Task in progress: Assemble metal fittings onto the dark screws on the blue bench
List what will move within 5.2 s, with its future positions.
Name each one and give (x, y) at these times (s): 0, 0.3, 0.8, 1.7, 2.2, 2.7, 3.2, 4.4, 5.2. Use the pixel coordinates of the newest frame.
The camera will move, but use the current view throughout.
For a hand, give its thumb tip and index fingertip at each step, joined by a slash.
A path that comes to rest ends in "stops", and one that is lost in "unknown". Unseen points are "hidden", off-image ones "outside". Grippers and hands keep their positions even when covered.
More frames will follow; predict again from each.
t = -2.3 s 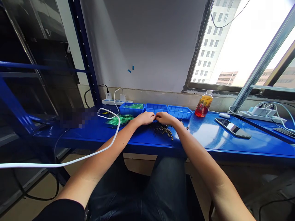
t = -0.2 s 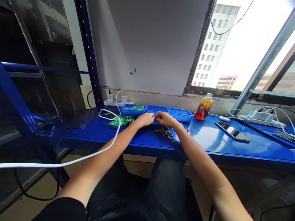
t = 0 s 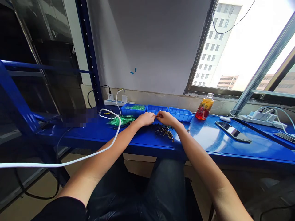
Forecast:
dark screw with metal fitting: (156, 117) (156, 117) (156, 117) (156, 116) (156, 116) (156, 115) (167, 108) (170, 110) hidden
left hand: (154, 116)/(154, 121) (155, 117)/(154, 122) (155, 117)/(154, 122) (153, 116)/(153, 122) (154, 116)/(153, 120) (153, 115)/(153, 120) (154, 116)/(153, 119) (156, 122)/(156, 124) (160, 122)/(159, 124)
right hand: (157, 119)/(156, 119) (158, 118)/(156, 118) (158, 116)/(154, 118) (158, 116)/(154, 118) (158, 115)/(156, 117) (158, 115)/(155, 114) (167, 109)/(166, 109) (170, 111)/(169, 111) (166, 123)/(168, 118)

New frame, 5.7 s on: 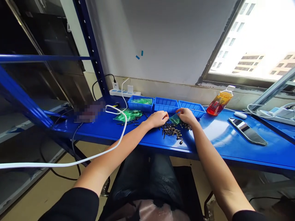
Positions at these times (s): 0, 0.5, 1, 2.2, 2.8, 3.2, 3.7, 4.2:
small green plastic bag: (174, 120) (173, 117) (169, 104) (166, 99) (163, 97) (164, 97) (162, 99) (163, 101)
left hand: (168, 118)/(168, 120) (169, 116)/(168, 117) (166, 107)/(167, 109) (161, 102)/(163, 102) (163, 101)/(166, 104) (162, 101)/(161, 105) (161, 104)/(160, 104) (156, 102)/(159, 102)
right hand: (179, 115)/(174, 113) (175, 113)/(169, 113) (173, 103)/(172, 102) (167, 100)/(165, 106) (166, 101)/(159, 97) (167, 103)/(160, 98) (167, 103)/(160, 99) (166, 98)/(163, 105)

